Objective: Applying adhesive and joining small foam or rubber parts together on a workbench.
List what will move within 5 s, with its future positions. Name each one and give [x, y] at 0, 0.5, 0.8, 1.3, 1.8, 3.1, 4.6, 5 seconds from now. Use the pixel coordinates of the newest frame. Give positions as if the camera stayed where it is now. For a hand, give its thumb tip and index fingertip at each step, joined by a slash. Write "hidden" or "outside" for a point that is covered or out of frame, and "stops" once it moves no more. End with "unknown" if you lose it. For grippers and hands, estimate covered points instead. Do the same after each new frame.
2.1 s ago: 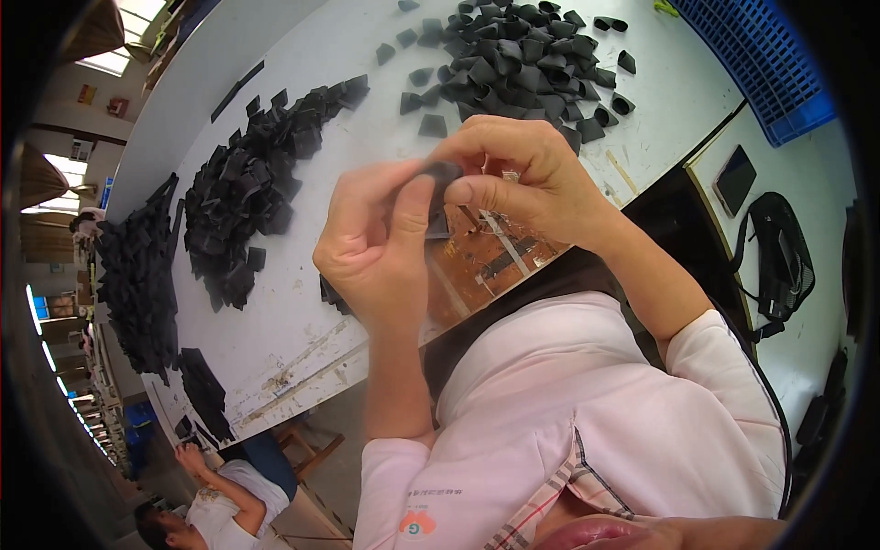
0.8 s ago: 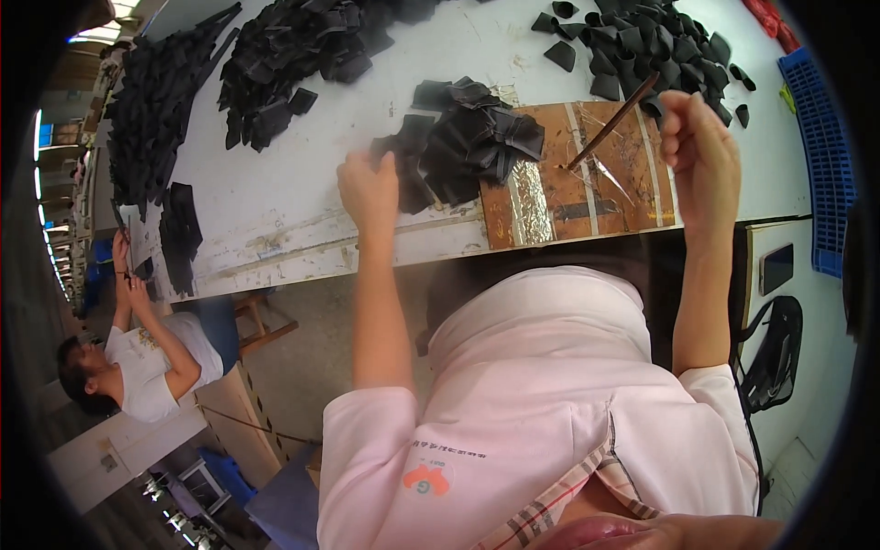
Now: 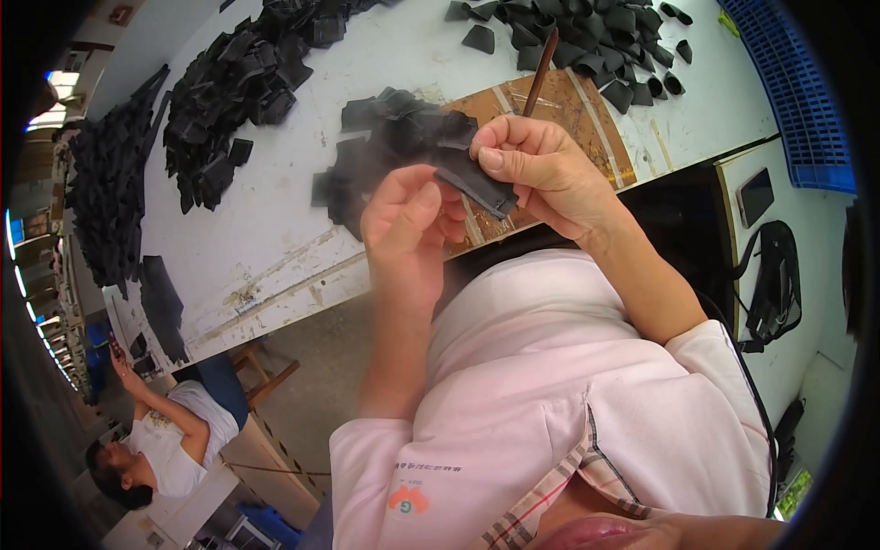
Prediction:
small black rubber sleeve: [474, 181] [490, 191] [476, 171] [506, 161] [522, 120] [502, 68] outside hidden
left hand: [426, 189]/[437, 173] [453, 185]/[460, 178] [470, 178]/[464, 172] [496, 172]/[485, 138] [482, 106]/[493, 72] [437, 55]/[459, 54] [338, 139]/[323, 139] [271, 189]/[267, 194]
right hand: [483, 152]/[481, 152] [490, 163]/[489, 163] [483, 188]/[487, 165] [523, 149]/[520, 143] [546, 69]/[552, 109] [529, 81]/[530, 68] outside [492, 187]/[496, 189]

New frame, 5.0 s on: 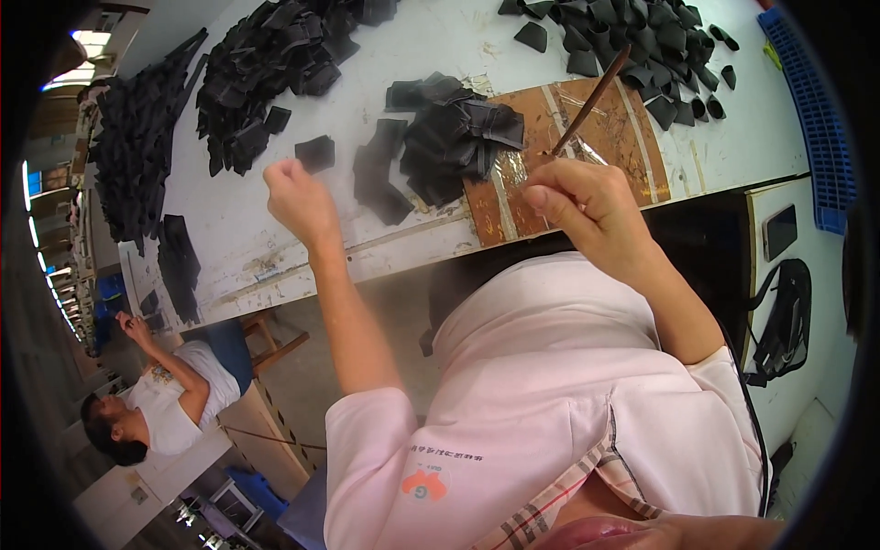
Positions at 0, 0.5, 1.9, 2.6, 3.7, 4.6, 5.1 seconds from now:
small black rubber sleeve: [315, 153] [565, 171] [564, 167] [583, 91] [604, 75] [586, 79] hidden
left hand: [307, 160]/[302, 165] [514, 172]/[532, 153] [548, 165]/[547, 133] [547, 87]/[551, 61] [568, 63]/[559, 50] [577, 65]/[579, 42] [507, 148]/[511, 142]
right hand: [536, 186]/[537, 188] [574, 144]/[561, 156] [578, 151]/[576, 158] [597, 55]/[594, 100] [612, 95]/[603, 80] [604, 101]/[614, 98] [604, 126]/[591, 135]

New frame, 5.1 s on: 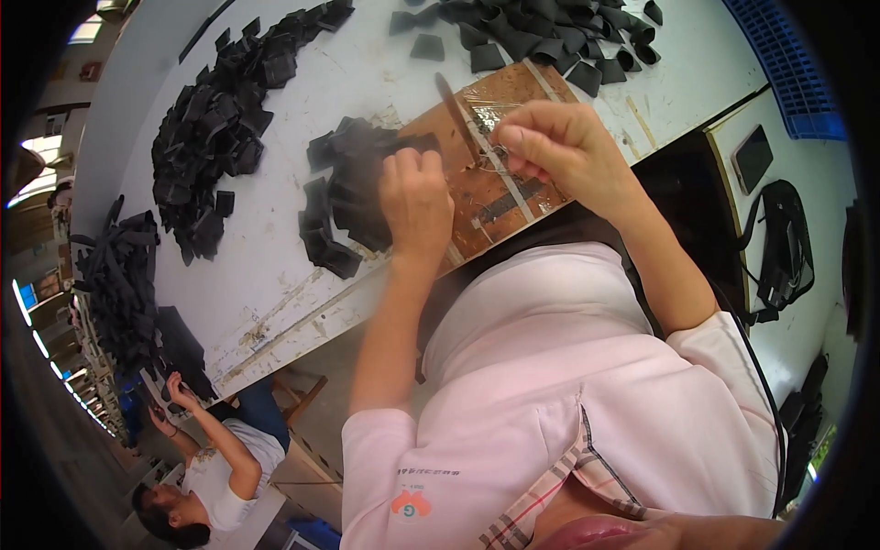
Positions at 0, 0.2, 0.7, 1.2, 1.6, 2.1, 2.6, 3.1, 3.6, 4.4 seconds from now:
small black rubber sleeve: [419, 146] [419, 142] [462, 160] [473, 173] [427, 121] [439, 119] [437, 121] [413, 105] [424, 125] hidden
left hand: [435, 171]/[436, 166] [426, 161]/[427, 157] [472, 170]/[469, 167] [455, 170]/[442, 152] [361, 126]/[381, 88] [399, 138]/[405, 109] [405, 138]/[402, 99] [360, 115]/[353, 94] [380, 133]/[380, 112] [312, 244]/[305, 246]
right hand: [509, 129]/[502, 141] [501, 172]/[499, 176] [481, 173]/[483, 155] [502, 145]/[507, 171] [423, 69]/[463, 114] [433, 83]/[486, 122] [424, 85]/[474, 120] [440, 144]/[454, 85] [471, 121]/[477, 112] [468, 179]/[473, 199]

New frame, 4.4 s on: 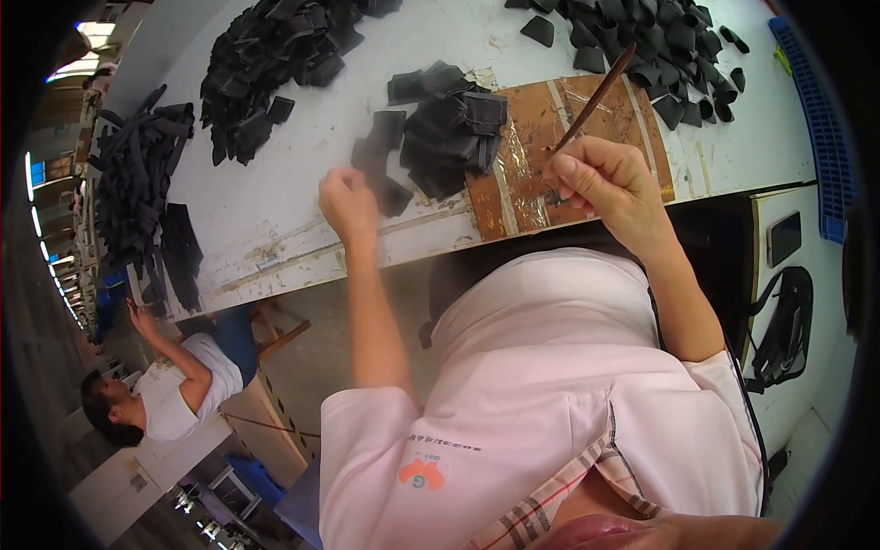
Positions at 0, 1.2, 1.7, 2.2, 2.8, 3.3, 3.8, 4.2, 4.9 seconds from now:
small black rubber sleeve: [390, 197] [382, 183] [561, 170] [566, 139] [589, 131] [595, 160] [611, 171] [617, 67] [652, 82]
left hand: [358, 176]/[350, 176] [341, 158]/[338, 159] [473, 161]/[473, 172] [517, 138]/[502, 128] [564, 145]/[552, 134] [533, 156]/[524, 133] [536, 154]/[541, 137] [520, 69]/[547, 32] [592, 77]/[591, 61]
right hand: [566, 153]/[559, 174] [506, 215]/[514, 217] [503, 190]/[518, 174] [563, 166]/[573, 163] [595, 148]/[599, 136] [572, 160]/[578, 156] [590, 142]/[590, 172] [593, 42]/[601, 87] [597, 129]/[611, 74]

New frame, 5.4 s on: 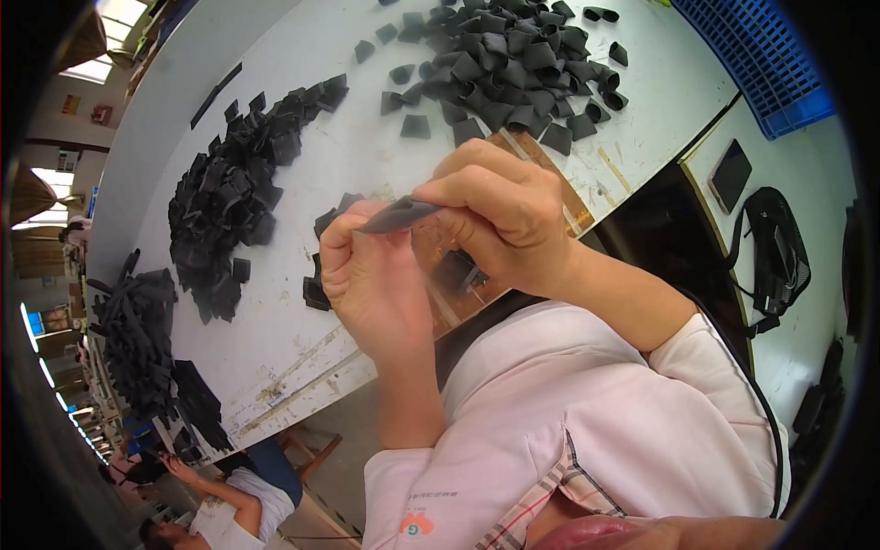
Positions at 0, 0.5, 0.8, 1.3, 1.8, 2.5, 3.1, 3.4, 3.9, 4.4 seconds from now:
small black rubber sleeve: [397, 214] [410, 215] [404, 213] [412, 209] [465, 120] hidden hidden hidden hidden hidden
small black rubber sleeve: [455, 271] [455, 271] [455, 271] [455, 271] [464, 270] [480, 257] [454, 263] [452, 259] [462, 263] [469, 264]
left hand: [358, 238]/[362, 225] [380, 224]/[376, 214] [364, 230]/[363, 222] [413, 211]/[404, 198] [455, 267]/[442, 255] [471, 285]/[463, 266] [471, 281]/[463, 279] [460, 275]/[454, 276] [455, 269]/[452, 270] [452, 280]/[443, 258]
right hand: [429, 217]/[424, 194] [429, 215]/[426, 208] [428, 217]/[427, 206] [437, 214]/[438, 200] [473, 105]/[472, 110] [487, 232]/[478, 248] [481, 285]/[481, 271] [479, 283]/[478, 272] [473, 271]/[471, 260] [478, 248]/[477, 248]

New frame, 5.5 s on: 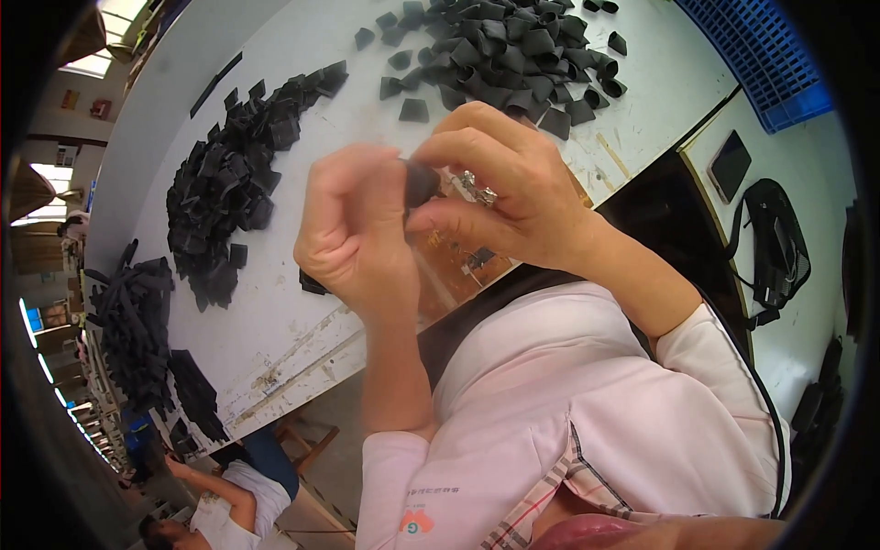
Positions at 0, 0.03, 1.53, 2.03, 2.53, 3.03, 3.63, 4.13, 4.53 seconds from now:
small black rubber sleeve: [418, 183] [407, 185] [404, 169] [425, 154] hidden hidden hidden hidden hidden
small black rubber sleeve: [316, 276] [316, 276] [316, 276] [316, 276] [282, 278] [424, 268] [463, 284] [450, 231] [452, 220]
left hand: [410, 168]/[396, 136] [380, 172]/[376, 147] [401, 175]/[388, 145] [363, 208]/[348, 198] [278, 287]/[275, 289] [369, 268]/[375, 241] [444, 286]/[445, 280] [437, 238]/[428, 239] [447, 234]/[435, 221]
right hand: [421, 224]/[433, 164] [417, 218]/[429, 164] [441, 162]/[440, 153] [461, 128]/[457, 119] [448, 262]/[447, 257] [437, 268]/[438, 260] [475, 279]/[474, 260] [463, 235]/[460, 225] [473, 229]/[468, 213]

